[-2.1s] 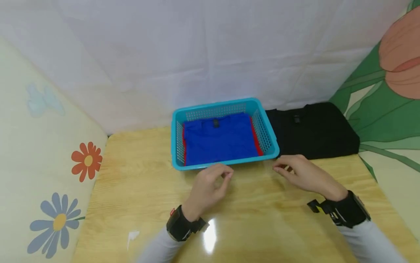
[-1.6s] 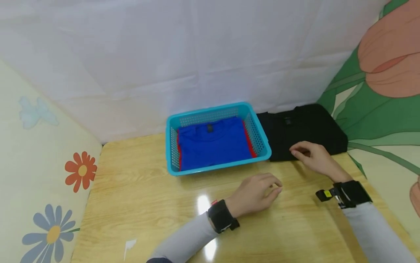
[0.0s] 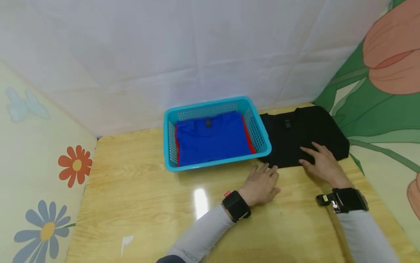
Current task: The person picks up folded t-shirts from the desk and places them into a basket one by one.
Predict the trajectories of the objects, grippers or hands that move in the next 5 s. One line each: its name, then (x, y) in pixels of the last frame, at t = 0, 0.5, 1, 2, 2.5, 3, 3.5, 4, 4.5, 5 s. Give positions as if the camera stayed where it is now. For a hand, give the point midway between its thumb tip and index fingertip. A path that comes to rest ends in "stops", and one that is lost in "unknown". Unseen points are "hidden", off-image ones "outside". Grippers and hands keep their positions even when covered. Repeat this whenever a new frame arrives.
folded black t-shirt: (301, 138) (302, 144) (303, 150) (304, 165) (308, 173) (313, 183) (315, 188) (313, 190) (292, 196) (279, 198)
left hand: (288, 182) (287, 189) (289, 196) (289, 209) (295, 217) (299, 193) (301, 204) (298, 211) (282, 216) (270, 220)
right hand: (310, 154) (310, 161) (311, 168) (313, 186) (317, 196) (324, 208) (329, 217) (328, 214) (329, 184) (317, 179)

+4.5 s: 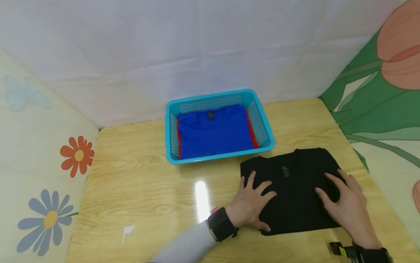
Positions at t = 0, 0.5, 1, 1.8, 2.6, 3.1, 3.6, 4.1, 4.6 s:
folded black t-shirt: (294, 192) (281, 194) (261, 197) (230, 201) (223, 204) (224, 205) (226, 206) (228, 208) (228, 196)
left hand: (283, 212) (271, 215) (251, 216) (215, 193) (190, 190) (197, 187) (200, 187) (195, 187) (186, 170)
right hand: (333, 181) (320, 176) (300, 177) (272, 179) (260, 182) (255, 183) (258, 181) (267, 182) (274, 166)

